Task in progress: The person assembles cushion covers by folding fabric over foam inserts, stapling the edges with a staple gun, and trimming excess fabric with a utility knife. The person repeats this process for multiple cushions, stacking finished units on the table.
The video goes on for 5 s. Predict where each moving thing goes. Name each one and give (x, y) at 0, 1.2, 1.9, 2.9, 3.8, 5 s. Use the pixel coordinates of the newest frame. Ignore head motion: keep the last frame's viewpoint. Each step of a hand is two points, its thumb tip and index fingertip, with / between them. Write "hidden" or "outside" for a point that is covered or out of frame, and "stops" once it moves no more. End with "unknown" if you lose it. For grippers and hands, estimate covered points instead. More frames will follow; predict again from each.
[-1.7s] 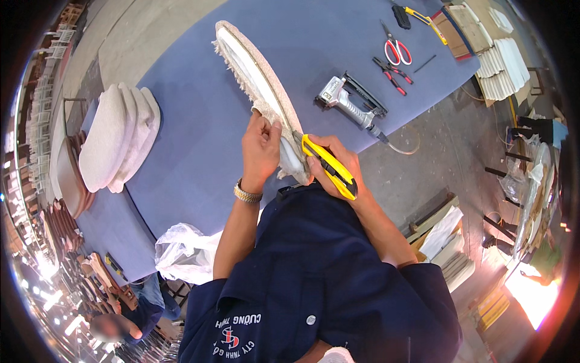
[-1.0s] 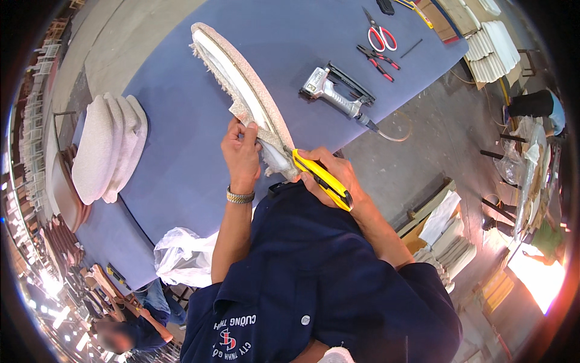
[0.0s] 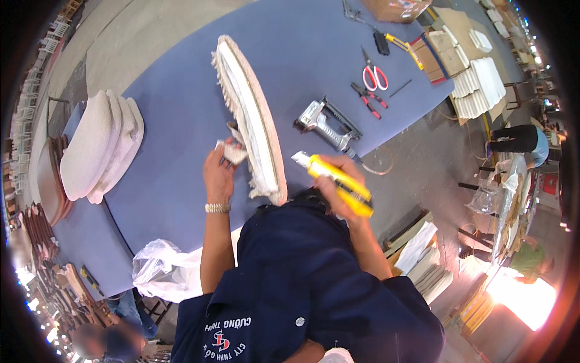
beige fabric cushion: (254, 118) (222, 150) (222, 150) (222, 150) (221, 141) (225, 154)
yellow utility knife: (337, 182) (355, 95) stops
beige fabric scrap: (233, 152) (381, 193) hidden hidden hidden hidden
left hand: (219, 146)/(227, 142) (378, 200)/(376, 193) (463, 256)/(468, 247) outside (243, 170)/(224, 162) (257, 208)/(220, 196)
right hand: (319, 176)/(320, 162) (360, 211)/(356, 201) (400, 251)/(397, 247) (357, 188)/(355, 187) (254, 149)/(258, 137) (198, 74)/(205, 83)

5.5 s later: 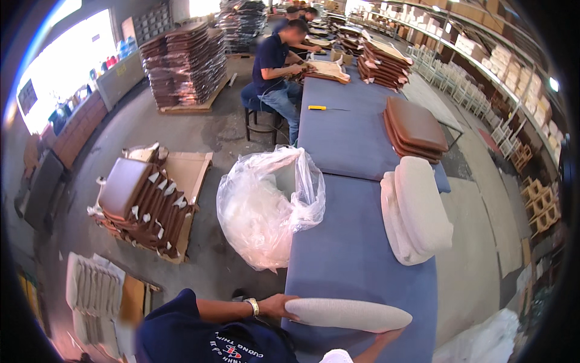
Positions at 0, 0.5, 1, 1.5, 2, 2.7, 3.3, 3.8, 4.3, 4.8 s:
beige fabric cushion: (348, 314) (239, 299) (152, 325) (120, 315) (89, 346) (61, 283) (63, 273) (63, 273) hidden hidden
left hand: (296, 320)/(304, 303) (189, 283)/(194, 281) (138, 345)/(147, 341) (122, 342)/(131, 345) (109, 358)/(114, 353) (68, 280)/(74, 280) (118, 312)/(120, 315) (142, 312)/(144, 313) (186, 280)/(187, 279) (234, 238)/(234, 237)
right hand: (406, 323)/(398, 315) (326, 285)/(318, 287) (168, 265)/(181, 261) (130, 269)/(139, 264) (95, 324)/(93, 313) (176, 362)/(186, 361) outside (207, 334)/(209, 331) (222, 320)/(223, 320) (315, 303)/(316, 303)

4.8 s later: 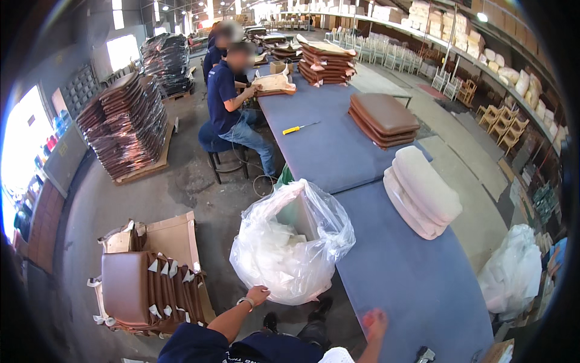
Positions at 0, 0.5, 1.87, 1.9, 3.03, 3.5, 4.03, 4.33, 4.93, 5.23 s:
beige fabric cushion: (428, 184) (428, 186) (389, 281) (389, 281) (389, 281) (389, 281) (389, 281) (389, 281) (401, 306) (403, 309)
left hand: (268, 293)/(265, 291) (285, 298)/(280, 297) unknown
right hand: (376, 310)/(376, 310) (445, 216)/(442, 225) unknown

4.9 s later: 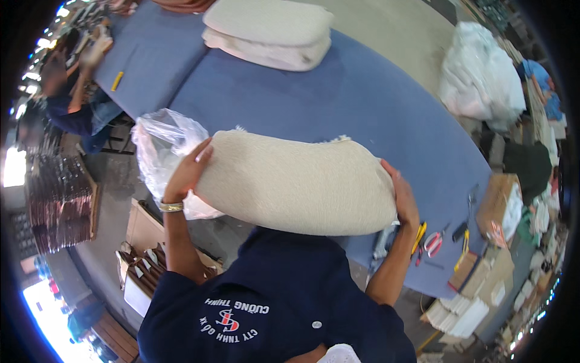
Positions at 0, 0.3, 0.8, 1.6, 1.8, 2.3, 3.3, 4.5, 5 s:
beige fabric cushion: (295, 184) (310, 179) (314, 162) (361, 160) (370, 153) (310, 165) (363, 162) (370, 192) (383, 168)
left hand: (211, 150)/(212, 142) (227, 151)/(237, 157) (304, 179)/(305, 147) (333, 149)/(329, 113) (338, 89)/(337, 66) (277, 48)/(319, 68) (367, 127)/(383, 92) (407, 141)/(407, 138) (425, 99)/(397, 109)
right hand: (391, 173)/(380, 164) (401, 167)/(379, 165) (391, 149)/(379, 144) (416, 173)/(400, 153) (367, 183)/(389, 110) (325, 157)/(333, 123) (388, 116)/(388, 112) (410, 174)/(391, 168) (440, 158)/(420, 149)

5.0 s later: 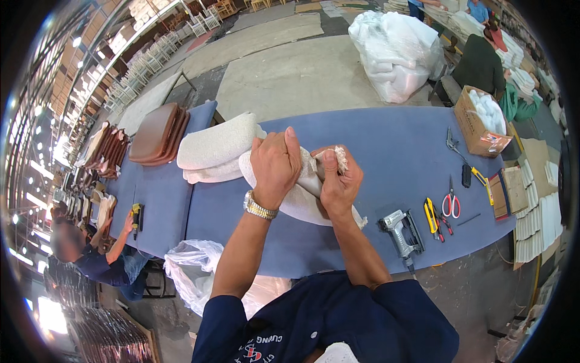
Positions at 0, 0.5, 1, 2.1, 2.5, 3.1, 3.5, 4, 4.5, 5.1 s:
beige fabric cushion: (301, 186) (291, 187) (307, 210) (304, 181) (313, 181) (312, 186) (293, 186) (273, 198) (279, 216) (321, 194)
left hand: (293, 131)/(291, 149) (301, 150)/(286, 154) (324, 201)/(309, 182) (308, 172)/(292, 153) (306, 208)/(284, 184) (321, 159)/(308, 145) (276, 179)/(270, 175) (251, 168)/(256, 169) (221, 173)/(245, 182) (313, 93)/(326, 117)
right hand: (329, 150)/(317, 157) (329, 123)/(325, 134) (316, 157)/(328, 178) (322, 126)/(326, 149) (349, 123)/(345, 145) (342, 119)/(340, 145) (317, 129)/(319, 151) (274, 161)/(281, 177) (271, 200)/(276, 191) (330, 151)/(333, 153)

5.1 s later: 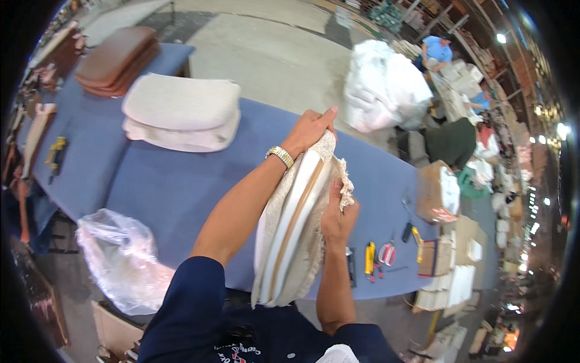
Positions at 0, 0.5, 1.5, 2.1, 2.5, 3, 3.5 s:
beige fabric cushion: (297, 222) (308, 240) (319, 214) (321, 202) (324, 201) (321, 202) (319, 199)
silver pneumatic staple gun: (351, 265) (351, 265) (351, 265) (351, 265) (338, 260) (349, 267) (366, 198)
left hand: (336, 111)/(331, 140) (337, 187)/(343, 177) (332, 174)/(336, 171) (326, 173)/(327, 173) (328, 177)/(328, 176) (327, 180)/(329, 177) (325, 184)/(329, 181)
right hand: (330, 184)/(327, 185) (340, 198)/(335, 200) (333, 183)/(333, 185) (328, 183)/(332, 181) (339, 253)/(347, 244) (339, 267)/(356, 251) (358, 194)/(357, 171)

